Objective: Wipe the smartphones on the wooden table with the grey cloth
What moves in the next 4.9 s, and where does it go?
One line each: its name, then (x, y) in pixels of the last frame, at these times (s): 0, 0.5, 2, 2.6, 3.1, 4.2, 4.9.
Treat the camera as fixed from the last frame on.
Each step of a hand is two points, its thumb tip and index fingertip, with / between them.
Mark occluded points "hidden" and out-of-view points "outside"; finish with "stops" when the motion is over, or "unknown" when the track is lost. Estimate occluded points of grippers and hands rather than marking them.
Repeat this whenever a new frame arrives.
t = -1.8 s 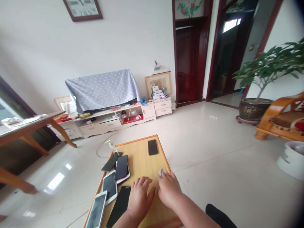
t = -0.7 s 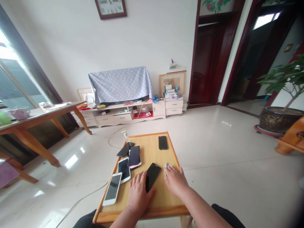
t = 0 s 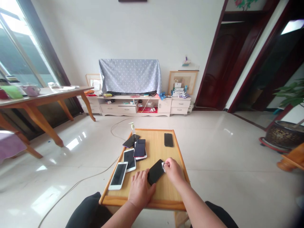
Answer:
small grey cloth: (163, 167) (144, 179) (148, 188) (139, 191) (134, 195) (140, 184) (138, 196)
black smartphone with a label on its back: (155, 172) (148, 175) (139, 192) (138, 192) (140, 192) stops
left hand: (152, 186)/(149, 172) (144, 186)/(142, 174) (135, 208)/(131, 194) stops
right hand: (166, 165)/(165, 165) (149, 179)/(145, 180) (150, 193)/(149, 189) (139, 200)/(138, 189) (134, 202)/(134, 191) (137, 191)/(135, 183) (139, 204)/(136, 194)

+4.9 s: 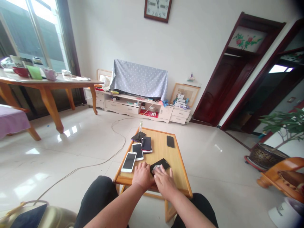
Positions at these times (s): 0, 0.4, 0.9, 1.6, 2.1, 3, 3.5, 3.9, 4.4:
small grey cloth: (156, 169) (155, 168) (160, 161) (159, 170) (168, 166) (160, 165) (154, 165) (155, 166) (168, 166)
right hand: (158, 173)/(154, 169) (158, 172)/(153, 168) (159, 166)/(155, 162) (162, 174)/(157, 169) (165, 171)/(161, 168) (157, 170)/(154, 166) (154, 167)/(150, 165) (155, 170)/(152, 166) (163, 172)/(161, 168)

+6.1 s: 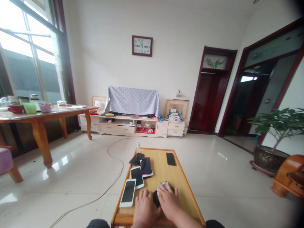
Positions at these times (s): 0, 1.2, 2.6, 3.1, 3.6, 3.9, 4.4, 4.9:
small grey cloth: (163, 186) (168, 194) (171, 187) (173, 196) (171, 192) (169, 189) (165, 185) (165, 187)
left hand: (159, 204)/(155, 198) (160, 205)/(155, 196) (159, 205)/(155, 195) (159, 202)/(156, 196) (155, 196)/(156, 196) (152, 196)/(153, 191) (152, 195)/(150, 188) (154, 197)/(150, 193)
right hand: (161, 191)/(157, 188) (166, 199)/(162, 195) (172, 191)/(169, 188) (172, 188)/(171, 186) (171, 182)/(170, 186) (169, 179)/(169, 184) (165, 184)/(164, 184) (164, 184)/(165, 180)

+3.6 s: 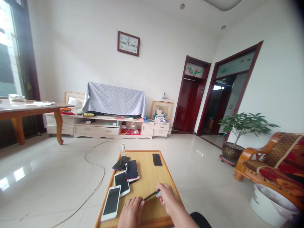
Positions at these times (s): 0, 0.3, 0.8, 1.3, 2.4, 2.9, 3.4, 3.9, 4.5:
small grey cloth: (159, 194) (157, 192) (152, 189) (152, 191) (140, 196) (149, 189) (147, 193) (146, 198) (151, 193)
black smartphone with a label on its back: (150, 196) (147, 198) (145, 196) (145, 197) (145, 195) (143, 197) (145, 197) stops
left hand: (143, 203)/(144, 202) (139, 203)/(141, 197) (139, 202)/(137, 194) (141, 204)/(137, 200) (140, 207)/(135, 190) (142, 208)/(137, 193) stops
right hand: (158, 184)/(158, 189) (157, 182)/(157, 187) (153, 188)/(152, 187) (152, 188)/(153, 183) (141, 199)/(137, 194) (149, 194)/(147, 189) (151, 196)/(149, 190) (146, 200)/(142, 196) (151, 197)/(147, 194)

